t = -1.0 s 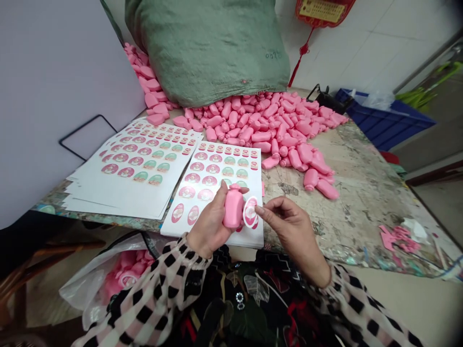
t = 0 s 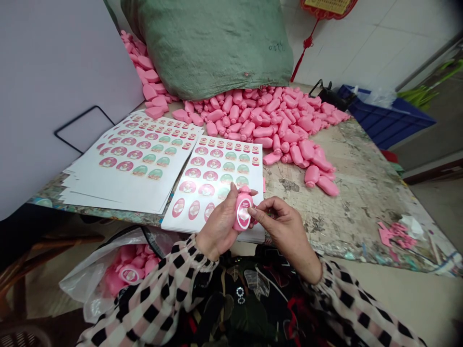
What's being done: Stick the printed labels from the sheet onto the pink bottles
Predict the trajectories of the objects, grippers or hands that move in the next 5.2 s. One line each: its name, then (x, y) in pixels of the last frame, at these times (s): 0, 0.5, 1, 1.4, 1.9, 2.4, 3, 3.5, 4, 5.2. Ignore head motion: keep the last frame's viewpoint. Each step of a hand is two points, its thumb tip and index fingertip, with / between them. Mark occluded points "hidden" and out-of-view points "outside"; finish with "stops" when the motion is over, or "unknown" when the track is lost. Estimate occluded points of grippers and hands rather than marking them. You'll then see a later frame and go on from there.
pink plastic bottle: (312, 175) (312, 175) (312, 175) (312, 175) (312, 175) (312, 175) (312, 175) (304, 178) (234, 241) (244, 217)
small metal blade tool: hidden hidden hidden hidden (267, 200) (264, 205) (301, 183) (317, 179) (264, 219) (264, 208)
left hand: (233, 185)/(256, 193) (233, 187)/(254, 195) (254, 204)/(251, 197) (252, 204)/(254, 201) (240, 193)/(246, 190) (242, 196)/(255, 204) unknown
right hand: (254, 210)/(257, 214) (253, 210)/(258, 216) (253, 213)/(257, 218) (252, 216)/(253, 220) (250, 207)/(263, 193) (247, 213)/(259, 197) (296, 185)/(299, 185) (307, 180)/(313, 180) (264, 227)/(259, 222) (271, 210)/(265, 210)

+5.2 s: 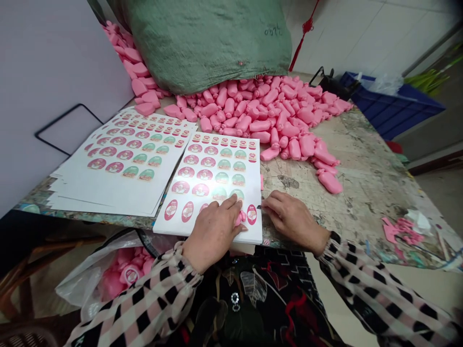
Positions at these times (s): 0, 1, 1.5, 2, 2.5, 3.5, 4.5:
pink plastic bottle: (239, 220) (240, 220) (238, 221) (237, 222) (237, 221) (238, 221) (220, 263)
oval pink label: (252, 214) (252, 214) (252, 214) (252, 214) (251, 215) (252, 215) (234, 237)
small metal blade tool: (261, 207) (260, 222) (261, 216) (260, 209) (271, 210) hidden hidden
left hand: (244, 226)/(244, 205) (244, 226)/(244, 205) (245, 226)/(245, 205) (246, 228)/(246, 205) (245, 227)/(247, 202) (245, 229)/(248, 200) (224, 203)/(243, 211)
right hand: (269, 210)/(262, 209) (265, 226)/(261, 228) (266, 217)/(262, 220) (266, 210)/(262, 211) (259, 210)/(263, 213) (263, 213)/(264, 218) (245, 234)/(249, 237)

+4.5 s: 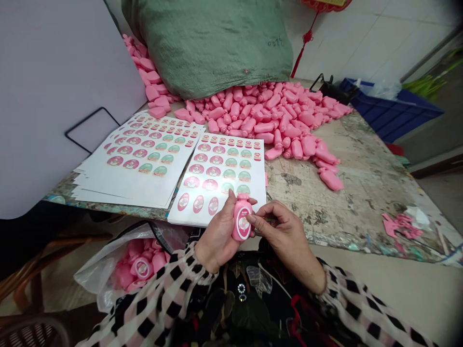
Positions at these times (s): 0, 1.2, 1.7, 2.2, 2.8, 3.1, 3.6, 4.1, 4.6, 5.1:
pink plastic bottle: (242, 219) (250, 227) (222, 237) hidden hidden hidden hidden hidden hidden hidden
pink plastic bottle: (331, 180) (331, 180) (331, 180) (331, 177) (239, 235) (212, 221) (232, 213) stops
oval pink label: (243, 223) (252, 229) (220, 241) hidden hidden hidden hidden hidden hidden hidden
small metal blade tool: hidden (286, 211) (281, 215) (272, 212) (260, 208) (254, 206) (251, 201) (251, 204) (252, 209) (250, 217)
left hand: (234, 192)/(251, 200) (262, 247)/(256, 219) (226, 225)/(229, 217) (132, 266)/(130, 254) (241, 213)/(249, 202) (232, 222)/(233, 211) (238, 220)/(239, 206) (235, 222)/(235, 204) stops
right hand: (254, 218)/(257, 222) (270, 218)/(278, 206) (276, 216)/(277, 214) (325, 183)/(328, 180) (242, 228)/(237, 210) (259, 210)/(251, 207) (254, 201)/(253, 203) (257, 206)/(253, 206) (257, 210)/(255, 211) (256, 218)/(252, 220)

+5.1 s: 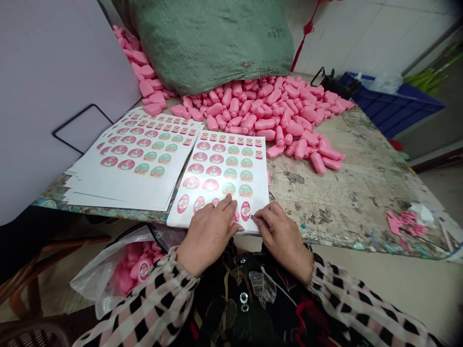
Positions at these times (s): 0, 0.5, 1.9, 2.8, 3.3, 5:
pink plastic bottle: (235, 216) (235, 216) (225, 214) (235, 240) (235, 242) hidden
oval pink label: (245, 211) (245, 211) (256, 209) (237, 235) (236, 236) hidden
small metal blade tool: (253, 218) (252, 201) hidden hidden hidden hidden
left hand: (237, 225)/(237, 203) (237, 225)/(238, 204) (238, 215)/(234, 197) (224, 200)/(253, 208) (217, 202)/(242, 209) (162, 258)/(167, 242)
right hand: (259, 219)/(255, 221) (256, 204)/(254, 205) (266, 205)/(269, 209) (248, 231)/(252, 233) (246, 231)/(250, 232) unknown

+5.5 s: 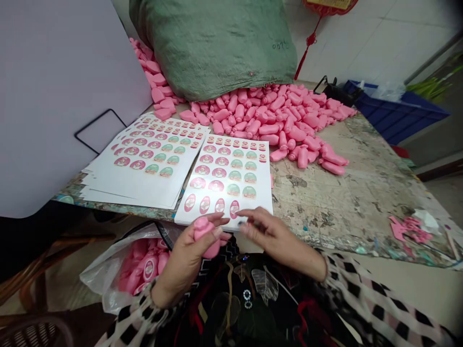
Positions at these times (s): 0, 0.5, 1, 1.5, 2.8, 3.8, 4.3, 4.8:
pink plastic bottle: (207, 238) (221, 214) (221, 214) (221, 214) (221, 214) (221, 216) (221, 213) (222, 212)
small metal blade tool: hidden (241, 200) (242, 201) (242, 203) (240, 216) (243, 203) hidden hidden
left hand: (223, 229)/(225, 216) (226, 219)/(228, 205) (226, 220)/(227, 205) (225, 219)/(225, 205) (227, 221)/(227, 206) (225, 221)/(226, 206) (227, 222)/(230, 200) (228, 222)/(230, 198)
right hand: (243, 232)/(235, 218) (244, 201)/(245, 202) (244, 202)/(245, 203) (244, 203)/(245, 204) (245, 218)/(242, 220) (245, 205)/(243, 207) (240, 204)/(245, 207) (244, 202)/(247, 206)

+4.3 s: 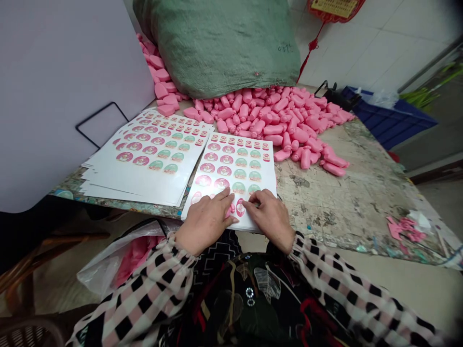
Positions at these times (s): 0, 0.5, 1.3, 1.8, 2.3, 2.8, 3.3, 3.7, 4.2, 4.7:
pink plastic bottle: (229, 210) (230, 209) (238, 218) (238, 220) (238, 229) (206, 240) hidden hidden hidden hidden
pink plastic bottle: (305, 158) (305, 158) (305, 158) (305, 158) (305, 158) (305, 158) (308, 159) (230, 231) (214, 211) (214, 211)
oval pink label: (240, 207) (246, 201) (243, 218) (241, 222) (241, 232) (205, 244) hidden hidden hidden hidden
small metal blade tool: hidden hidden hidden hidden hidden (293, 175) (274, 197) (249, 227) (237, 197) (235, 197)
left hand: (234, 219)/(237, 197) (235, 219)/(238, 196) (228, 191)/(248, 200) (227, 191)/(248, 202) (254, 241)/(248, 216) (214, 230)/(214, 224) (148, 256)/(152, 243) (231, 215)/(237, 206) (218, 216)/(218, 202) (218, 216)/(215, 204)
right hand: (247, 201)/(252, 205) (253, 200)/(256, 204) (252, 212)/(257, 216) (250, 214)/(255, 218) (261, 213)/(262, 210) (287, 175)/(288, 175) (309, 161)/(318, 154) (242, 231)/(237, 215) (240, 198)/(237, 196) (240, 199)/(238, 199)

